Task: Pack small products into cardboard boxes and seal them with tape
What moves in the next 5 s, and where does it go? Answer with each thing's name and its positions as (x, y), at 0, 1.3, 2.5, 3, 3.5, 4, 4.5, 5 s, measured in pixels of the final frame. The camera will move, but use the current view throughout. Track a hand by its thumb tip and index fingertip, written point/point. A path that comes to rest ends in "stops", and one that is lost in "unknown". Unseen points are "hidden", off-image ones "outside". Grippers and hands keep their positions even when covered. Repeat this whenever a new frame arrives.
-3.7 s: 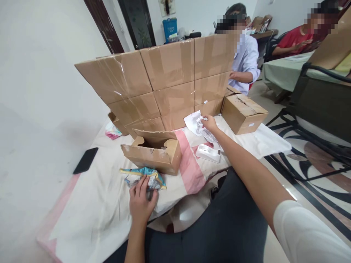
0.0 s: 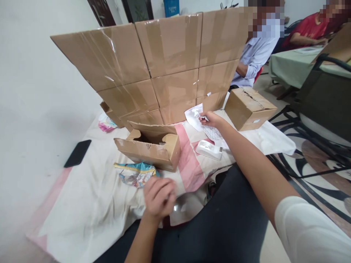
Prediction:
small white label scraps: (202, 118) (200, 123) (186, 128) (186, 127) (187, 127) (186, 128) (186, 127) (194, 126)
left hand: (170, 187)/(175, 184) (193, 124)/(195, 120) (187, 123)/(188, 122) (188, 123)/(189, 123) (188, 124)/(189, 123) (188, 124)/(190, 123) (189, 123)/(190, 123) (198, 123)/(198, 125)
right hand: (200, 116)/(201, 117) (200, 121)/(195, 121) (203, 122)/(202, 124) (206, 117)/(205, 116) (201, 127)/(202, 127) (206, 118)/(207, 117) (214, 124)/(213, 120) (200, 122)/(198, 123)

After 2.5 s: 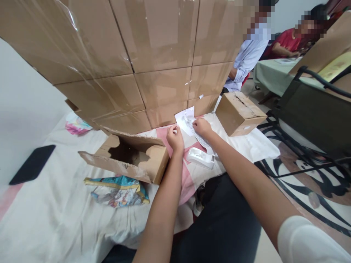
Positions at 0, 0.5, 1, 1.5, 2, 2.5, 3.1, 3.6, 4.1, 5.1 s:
small white label scraps: (175, 131) (176, 131) (177, 131) (176, 131) (176, 131) (185, 130) (187, 133) (188, 131) hidden hidden
left hand: (177, 127)/(178, 125) (178, 127)/(179, 126) (178, 127)/(180, 126) (178, 127)/(180, 126) (179, 127)/(180, 126) (189, 127)/(190, 129) (191, 128)/(193, 131) stops
right hand: (194, 125)/(193, 127) (198, 119)/(197, 118) (191, 130)/(192, 130) (197, 121)/(198, 120) (205, 128)/(204, 123) (191, 126)/(189, 126) (204, 100)/(205, 102) (206, 95)/(207, 96) (210, 96)/(212, 97) (204, 98)/(206, 97)

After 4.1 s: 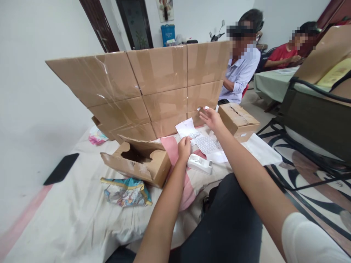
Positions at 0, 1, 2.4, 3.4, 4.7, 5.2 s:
right hand: (205, 109)/(207, 110) (200, 111)/(202, 110) (201, 116)/(199, 116) (197, 109)/(201, 112) (197, 108)/(200, 112) (193, 121)/(198, 123)

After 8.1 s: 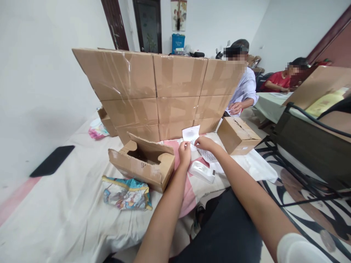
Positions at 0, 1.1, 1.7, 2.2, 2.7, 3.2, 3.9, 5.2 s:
blue and yellow snack bag: (127, 193) (129, 197) (105, 178) (168, 164) (164, 176) hidden hidden hidden
open cardboard box: (144, 163) (164, 157) (160, 166) (159, 172) (152, 175) (142, 169) (142, 169) (135, 178)
left hand: (188, 143)/(190, 144) (121, 204)/(130, 185) (78, 195)/(94, 171) (170, 171)/(174, 158) (156, 188)/(161, 175) (138, 187)/(143, 182) (135, 185)/(138, 179) (99, 180)/(105, 176)
right hand: (197, 145)/(195, 146) (188, 155)/(184, 158) (186, 157)/(179, 157) (187, 153)/(180, 150) (187, 153)/(181, 150) (187, 167)/(184, 166) (188, 171)/(183, 169) (181, 183)/(171, 176)

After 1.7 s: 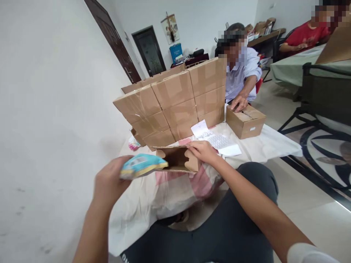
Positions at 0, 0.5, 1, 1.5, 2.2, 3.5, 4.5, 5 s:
blue and yellow snack bag: (141, 165) (184, 158) (180, 165) hidden hidden hidden (170, 164) (170, 164)
open cardboard box: (177, 159) (177, 165) (173, 167) (166, 165) (166, 165) (162, 171) (168, 177) (164, 177)
left hand: (132, 172)/(135, 160) (185, 161)/(187, 152) (173, 172)/(177, 164) (163, 173)/(166, 170) (161, 172)/(163, 170) (140, 170)/(143, 169) (170, 184)/(173, 181) (158, 174)/(163, 173)
right hand: (189, 147)/(185, 148) (190, 144)/(186, 143) (191, 144)/(187, 144) (196, 156)/(196, 156) (198, 159)/(195, 159) (190, 166)/(183, 163) (185, 170)/(189, 169) (190, 159)/(183, 157)

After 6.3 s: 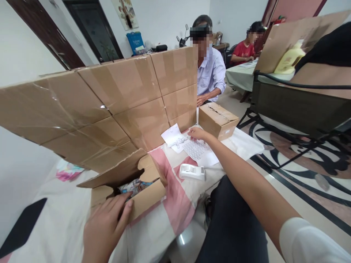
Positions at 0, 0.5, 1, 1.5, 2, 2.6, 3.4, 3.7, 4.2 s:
open cardboard box: (127, 190) (126, 193) (124, 196) (129, 197) (133, 192) (114, 209) stops
left hand: (131, 204)/(130, 196) (131, 211)/(131, 200) (132, 215)/(131, 204) (138, 214)/(139, 205) (139, 209)/(140, 202) (107, 228)/(118, 215) (111, 222)/(117, 212) (111, 223)/(116, 214) (115, 221)/(116, 216)
right hand: (188, 135)/(189, 137) (174, 140)/(173, 134) (168, 146)/(168, 140) (169, 147)/(169, 142) (168, 152)/(168, 147) (168, 152)/(168, 147) (167, 155)/(168, 147) (165, 158)/(166, 150) (166, 158)/(166, 150)

